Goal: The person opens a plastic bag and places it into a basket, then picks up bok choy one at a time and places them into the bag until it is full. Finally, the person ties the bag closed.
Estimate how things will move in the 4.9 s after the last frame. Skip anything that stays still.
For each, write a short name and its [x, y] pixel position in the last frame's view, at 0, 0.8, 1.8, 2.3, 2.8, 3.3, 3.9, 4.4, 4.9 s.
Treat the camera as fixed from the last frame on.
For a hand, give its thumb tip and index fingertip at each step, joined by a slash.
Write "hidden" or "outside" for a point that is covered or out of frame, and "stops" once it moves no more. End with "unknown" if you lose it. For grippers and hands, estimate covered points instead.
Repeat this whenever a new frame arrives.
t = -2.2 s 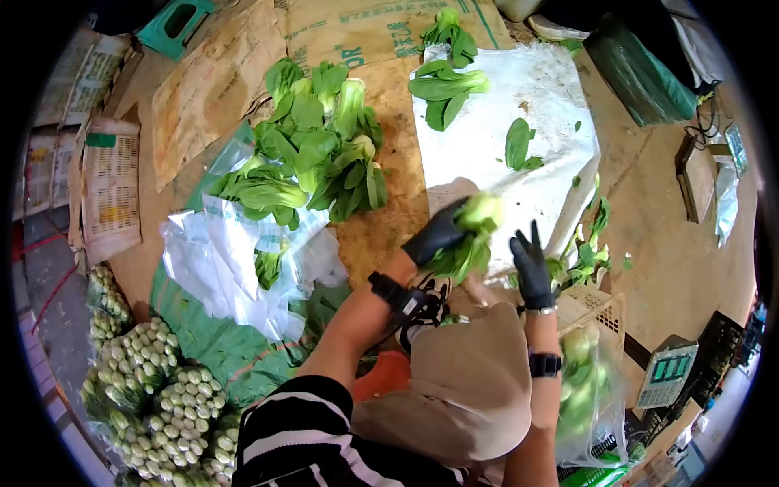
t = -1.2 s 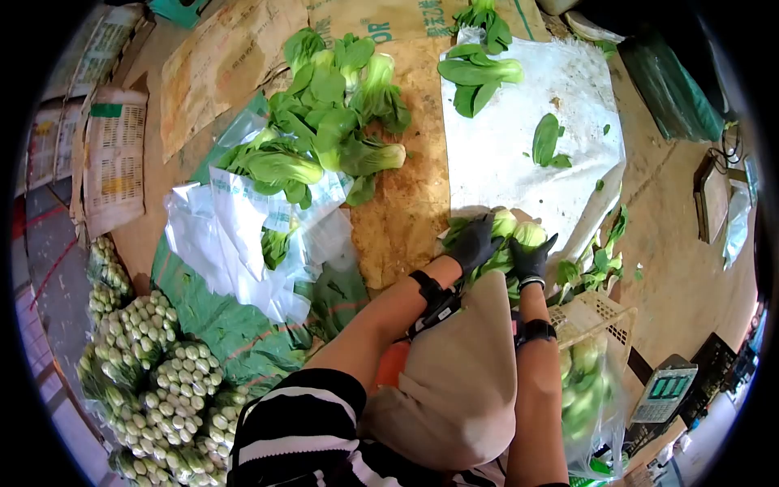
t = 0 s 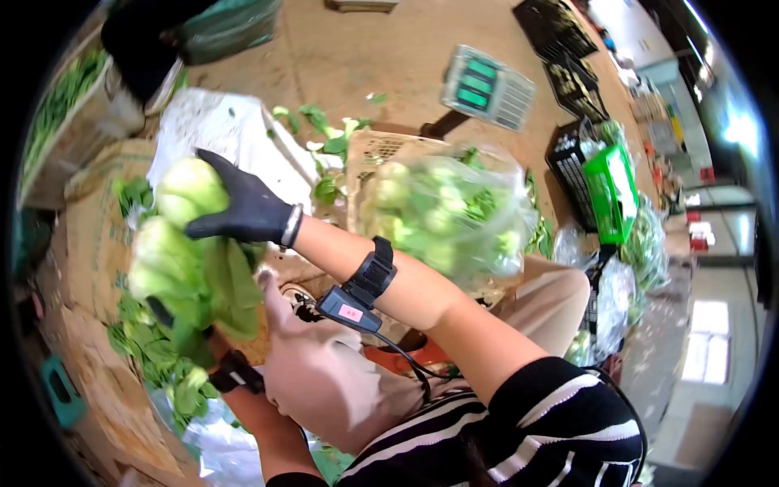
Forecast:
clear plastic bag: [448, 213] [448, 213] [448, 213] [472, 225] [477, 229] [504, 229] [436, 205] [460, 218] [425, 197]
bok choy head: [209, 231] [504, 213] [443, 217] hidden hidden hidden hidden hidden hidden
bok choy pair: [168, 274] [514, 273] [460, 266] hidden hidden hidden hidden hidden hidden
left hand: [178, 298]/[163, 277] [488, 237]/[501, 221] [430, 279]/[426, 262] [423, 233]/[410, 233] [424, 191]/[439, 205] [488, 153]/[508, 165] [542, 250]/[558, 220] [452, 224]/[459, 192] [245, 405]/[233, 392]
right hand: [198, 235]/[211, 148] [509, 207]/[496, 196] [423, 238]/[416, 181] [432, 265]/[422, 198] [423, 265]/[407, 209] [416, 230]/[397, 199] [493, 220]/[495, 218] [584, 227]/[583, 222] [543, 185]/[539, 177]

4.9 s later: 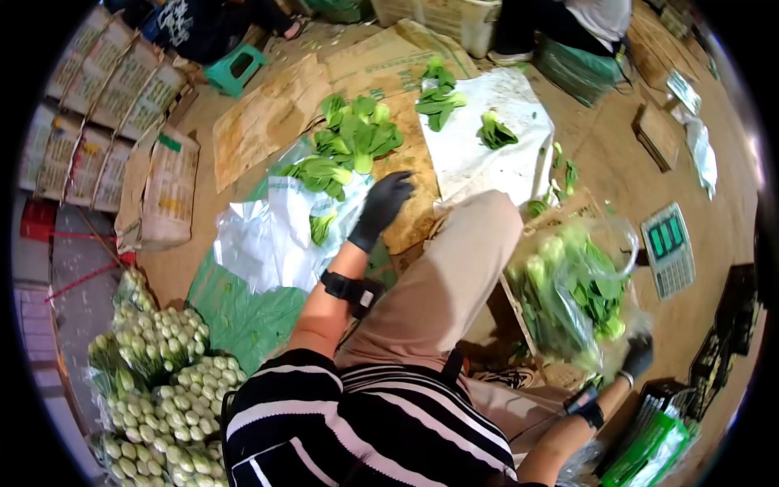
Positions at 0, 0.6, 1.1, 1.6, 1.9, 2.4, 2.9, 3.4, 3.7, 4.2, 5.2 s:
clear plastic bag: [575, 292] [598, 290] stops
bok choy head: [362, 149] [371, 145] [450, 170] [467, 171] [477, 184] [479, 192] [479, 199] [477, 203] [464, 190] [556, 164] [573, 322]
long-stemmed bok choy head: [383, 125] [383, 125] [383, 125] [408, 128] [454, 183] [455, 197] [456, 194] [461, 183] [454, 173] [526, 123] [627, 347]
leafy bok choy head: hidden [346, 135] [346, 135] [346, 135] [346, 135] [347, 136] [395, 179] [444, 183] [434, 179] [431, 99] [629, 322]
left hand: [397, 187]/[399, 179] [379, 160]/[362, 154] [436, 156]/[440, 164] [410, 131]/[403, 122] [455, 189]/[454, 181] [345, 136]/[349, 126] [400, 186]/[409, 166] [452, 164]/[452, 167] [432, 165]/[443, 173] [459, 135]/[476, 145] [640, 347]/[639, 340]
right hand: [642, 353]/[645, 345] [553, 199]/[549, 190] [454, 170]/[455, 139] [465, 166]/[469, 162] [466, 186]/[492, 168] [466, 193]/[494, 175] [469, 194]/[496, 179] [473, 189]/[497, 177] [465, 170]/[481, 162] [607, 145]/[617, 139] [599, 353]/[610, 375]

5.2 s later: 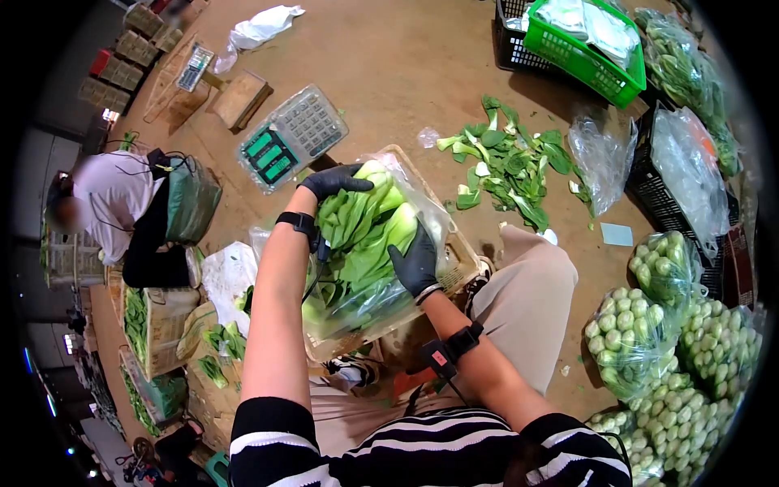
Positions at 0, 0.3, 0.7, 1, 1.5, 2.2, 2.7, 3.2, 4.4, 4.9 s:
clear plastic bag: [365, 268] [365, 268] [366, 255] [352, 259] [344, 246] [349, 259] [349, 259] [346, 264] [348, 269] [313, 284]
bok choy head: [387, 246] [397, 246] [403, 249] [403, 249] [403, 249] [403, 249] [403, 249] hidden hidden hidden
long-stemmed bok choy head: [368, 219] [371, 225] [375, 224] [379, 225] [381, 221] [372, 238] [372, 238] hidden hidden hidden
leafy bok choy head: [349, 207] [361, 211] [357, 216] [364, 216] [362, 222] [350, 216] [350, 216] hidden hidden hidden
left hand: [373, 183]/[379, 168] [373, 208]/[369, 163] [375, 220]/[370, 180] [371, 208]/[374, 191] [396, 243]/[362, 210] [327, 272]/[311, 256] [262, 361]/[253, 352] [357, 195]/[346, 175] [183, 272]/[202, 260] [212, 343]/[216, 307]
right hand: [391, 245]/[425, 210] [405, 244]/[415, 220] [413, 172]/[424, 147] [373, 173]/[370, 183] [390, 142]/[383, 168] [399, 165]/[396, 159] [399, 174]/[397, 161] [351, 163]/[352, 172] [359, 146]/[357, 157] [353, 231]/[335, 237]

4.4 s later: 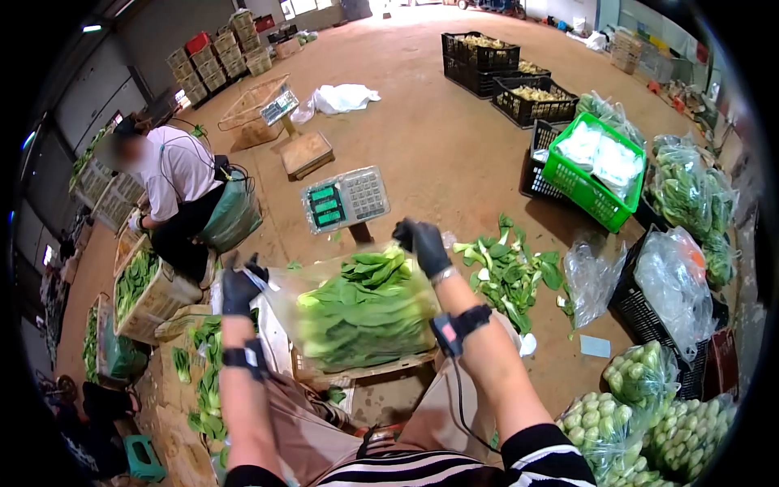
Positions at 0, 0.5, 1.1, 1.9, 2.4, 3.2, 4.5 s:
clear plastic bag: [359, 307] [334, 299] [355, 295] [354, 296] [353, 297] [363, 301] [361, 299]
left hand: [236, 247]/[255, 248] [243, 298]/[259, 277] [336, 297]/[331, 292] [358, 320]/[352, 317] [345, 308]/[346, 296] [313, 275]/[316, 267] [303, 255]/[314, 266]
right hand: [402, 213]/[398, 221] [388, 253]/[374, 256] [338, 295]/[333, 272] [328, 296]/[312, 274] [329, 309]/[312, 288] [362, 291]/[367, 310] [347, 313]/[362, 324]

